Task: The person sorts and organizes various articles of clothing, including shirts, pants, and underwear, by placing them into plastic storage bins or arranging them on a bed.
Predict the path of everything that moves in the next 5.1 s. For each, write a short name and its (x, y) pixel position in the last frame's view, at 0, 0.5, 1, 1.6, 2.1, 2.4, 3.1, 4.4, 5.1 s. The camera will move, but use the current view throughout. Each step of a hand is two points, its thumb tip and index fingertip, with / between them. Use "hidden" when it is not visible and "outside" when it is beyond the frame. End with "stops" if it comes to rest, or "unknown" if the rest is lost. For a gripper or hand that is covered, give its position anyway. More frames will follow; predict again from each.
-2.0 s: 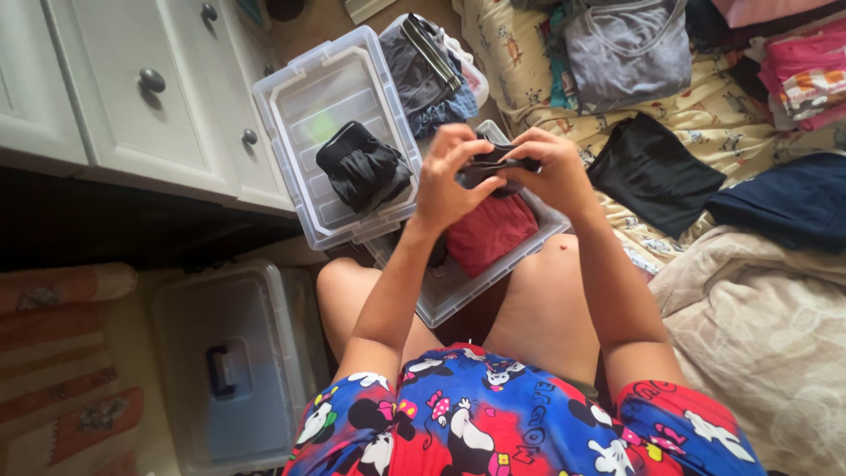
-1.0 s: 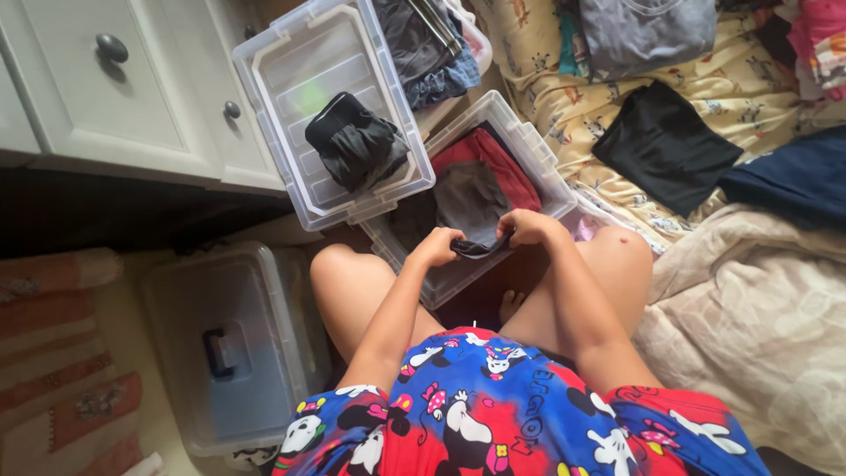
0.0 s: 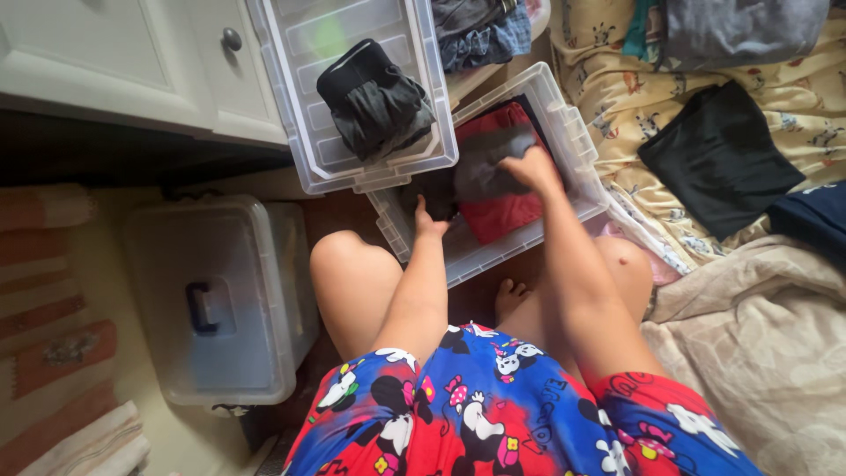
gray boxer briefs: (494, 164) (540, 184) (525, 143) (535, 152) hidden hidden hidden hidden (563, 193)
olive gray shirt: (431, 196) (446, 205) (464, 210) (547, 259) (607, 202) (617, 196) (637, 234) (555, 193) (675, 184)
left hand: (416, 182)/(439, 176) (468, 221)/(463, 222) (460, 235)/(460, 227) (535, 295)/(554, 285) (539, 211)/(523, 143) (506, 143)/(512, 114) (458, 205)/(471, 188) (407, 111)/(462, 104) (362, 114)/(353, 86)
right hand: (503, 163)/(518, 159) (545, 185)/(562, 178) (542, 151)/(541, 142) (517, 165)/(503, 191) (564, 145)/(562, 123) (651, 124)/(634, 96) (709, 100)/(685, 75) (629, 131)/(589, 106) outside

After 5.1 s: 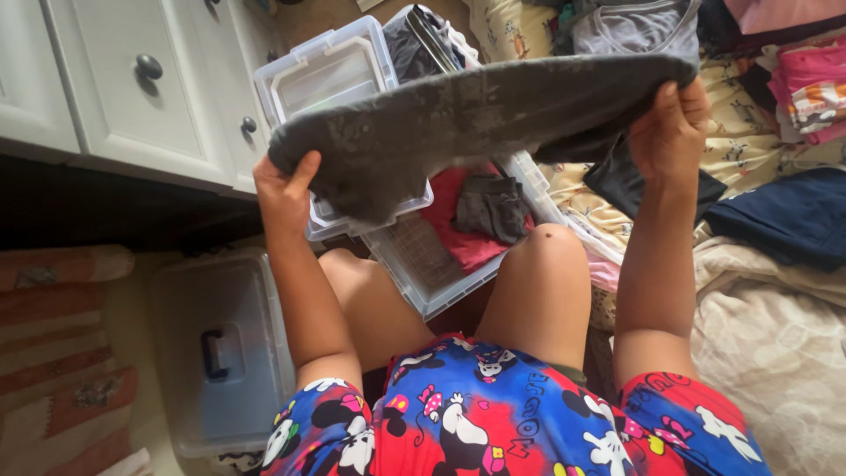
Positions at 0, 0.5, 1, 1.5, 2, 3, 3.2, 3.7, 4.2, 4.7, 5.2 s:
olive gray shirt: (476, 119) (506, 154) (511, 119) (578, 191) (599, 187) (532, 262) (545, 258) (639, 242) (661, 183) (644, 185) (643, 188)
left hand: (316, 153)/(308, 134) (295, 164)/(303, 158) (506, 177)/(484, 127) (507, 190)/(522, 161) (516, 257)/(548, 241) (507, 258)/(507, 258) (538, 248)/(546, 236) (622, 227)/(629, 202) (501, 193)/(506, 188) (466, 232)/(467, 230) (452, 222)/(445, 216)
right hand: (673, 85)/(664, 72) (764, 106)/(736, 95) (524, 159)/(555, 128) (658, 146)/(666, 129) (753, 276)/(722, 242) (578, 250)/(614, 233) (595, 243)/(620, 234) (699, 245)/(676, 219) (696, 182)/(697, 168) (623, 169)/(666, 143) (597, 181)/(631, 154)

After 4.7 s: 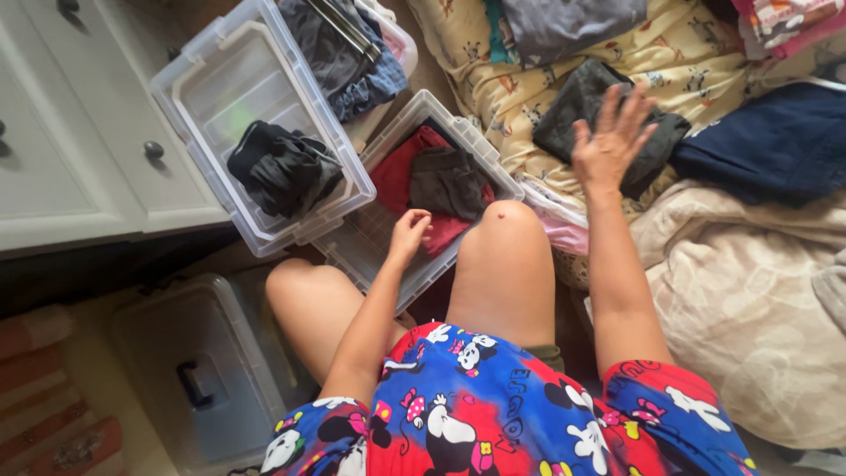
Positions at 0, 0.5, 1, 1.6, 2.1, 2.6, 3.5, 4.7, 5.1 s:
gray boxer briefs: (447, 182) (447, 182) (426, 189) (373, 224) (266, 252) (181, 195) (219, 147) (257, 116) (257, 116)
left hand: (427, 218)/(429, 215) (411, 209)/(404, 203) (420, 186)/(391, 192) (399, 224)/(393, 185) (288, 244)/(291, 214) (200, 194)/(164, 187) (208, 158)/(194, 157) (439, 248)/(442, 227) (424, 161)/(424, 152)
right hand: (578, 126)/(620, 91) (553, 141)/(586, 104) (510, 166)/(523, 118) (411, 198)/(399, 127) (342, 202)/(337, 189) (202, 165)/(209, 132) (232, 155)/(228, 122) (434, 128)/(439, 131) (468, 55)/(470, 42)

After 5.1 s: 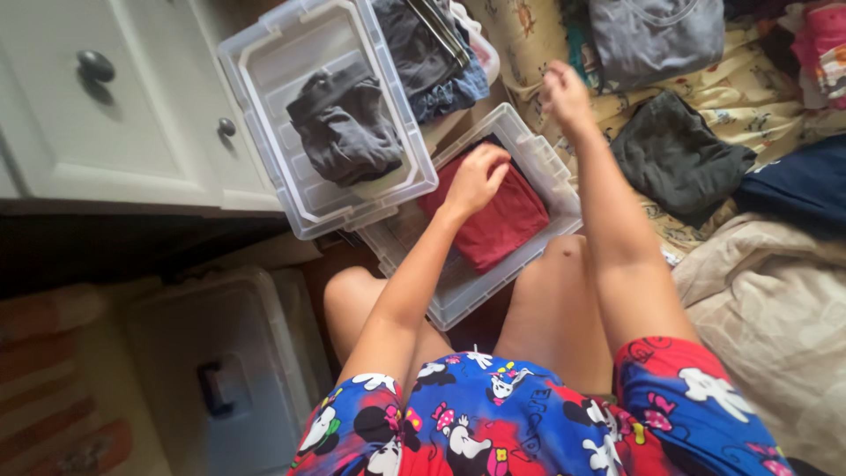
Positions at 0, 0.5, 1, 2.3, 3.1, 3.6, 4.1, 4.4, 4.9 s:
black boxer briefs: hidden hidden outside outside outside (735, 128) (750, 118) (791, 94) outside
blue tank top: hidden hidden outside outside outside (696, 53) (675, 68) stops
light blue folded garment: hidden hidden outside outside outside (624, 130) (638, 143) stops
left hand: (504, 168)/(504, 160) (512, 88)/(505, 76) (500, 58)/(498, 45) (488, 42)/(487, 36) (503, 76)/(503, 70) (617, 81)/(618, 62) (710, 142)/(699, 97) (753, 121)/(749, 89) (557, 53)/(559, 43)
right hand: (547, 79)/(547, 68) outside outside outside outside (720, 164)/(700, 160) (747, 164)/(807, 138) (777, 131)/(814, 92) outside

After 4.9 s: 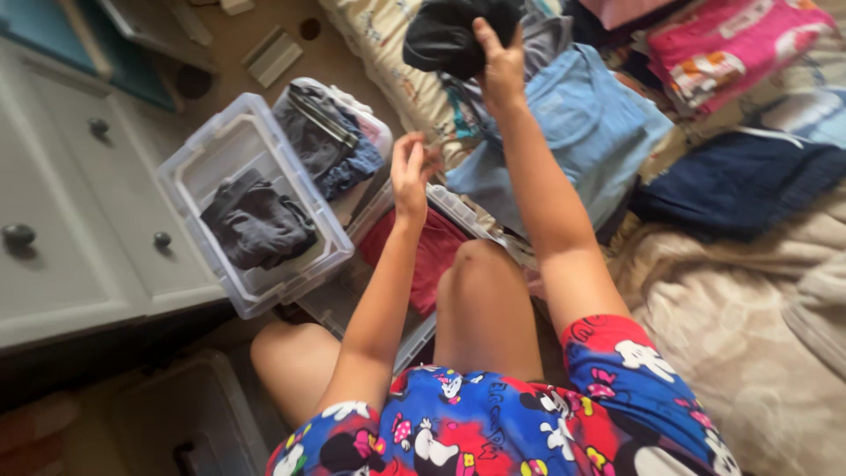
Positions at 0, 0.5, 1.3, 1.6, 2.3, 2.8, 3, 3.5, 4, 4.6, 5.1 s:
gray boxer briefs: (258, 222) (258, 222) (258, 222) (258, 222) (258, 222) (233, 233) (219, 246) (211, 188) (180, 230) (165, 268) (180, 274)
black boxer briefs: (460, 33) (401, 41) (219, 249) (151, 233) (179, 296) (192, 320) (187, 321) (212, 283) (238, 269) (245, 248) (245, 248)
left hand: (418, 147)/(421, 137) (372, 214)/(376, 208) (194, 277)/(153, 266) (124, 276)/(114, 266) (142, 321)/(123, 317) (155, 341)/(138, 342) (152, 343)/(136, 343) (173, 309)/(155, 308) (194, 284)/(179, 282) (202, 260)/(161, 251) (340, 230)/(325, 213)
right hand: (481, 23)/(493, 5) (418, 36)/outside (189, 236)/(173, 195) (132, 202)/(127, 170) (227, 200)/(252, 173) (214, 257)/(252, 207) (209, 269)/(229, 219) (209, 206)/(205, 192) (178, 235)/(182, 235) (246, 228)/(240, 207) (491, 170)/(487, 150)

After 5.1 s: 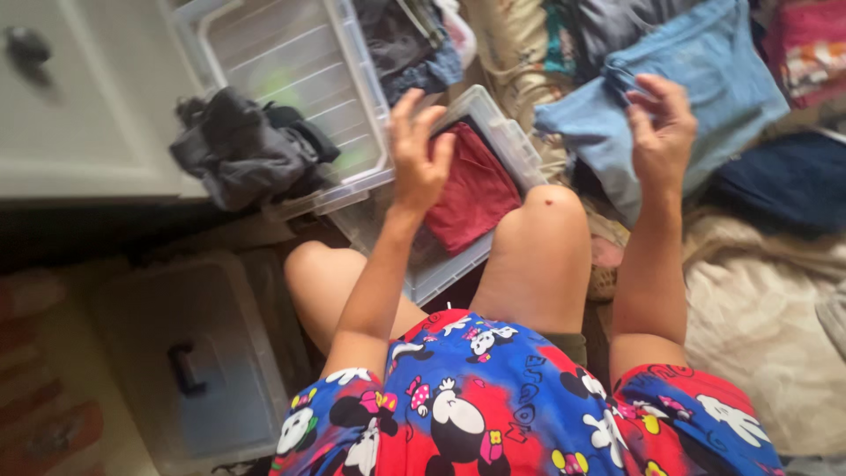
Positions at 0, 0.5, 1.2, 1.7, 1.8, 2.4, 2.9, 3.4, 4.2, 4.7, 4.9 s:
blue tank top: (701, 73) (701, 73) (833, 54) outside outside outside stops
light blue folded garment: (601, 139) (601, 139) (685, 103) (705, 90) (707, 85) (408, 23) outside (350, 19) (376, 47) stops
blue plaid shorts: hidden hidden (742, 124) (742, 124) (742, 124) (742, 124) (742, 124) (759, 67) (757, 85) (651, 96) (528, 160)
left hand: (448, 135)/(439, 111) (584, 158)/(586, 167) (649, 161)/(611, 124) (680, 136)/(667, 154) (670, 123)/(673, 127) (362, 63)/(376, 43) (270, 42)/(276, 4) (328, 100)/(332, 81) (543, 159)/(551, 153) (529, 145)/(533, 137) (470, 185)/(481, 163)
right hand: (630, 107)/(636, 81) (663, 177)/(684, 106) (824, 85)/outside outside outside (627, 43)/(634, 17) (679, 84)/(697, 52) (645, 147)/(675, 107) (705, 149)/(713, 136) (557, 195)/(549, 139) (525, 186)/(510, 106)

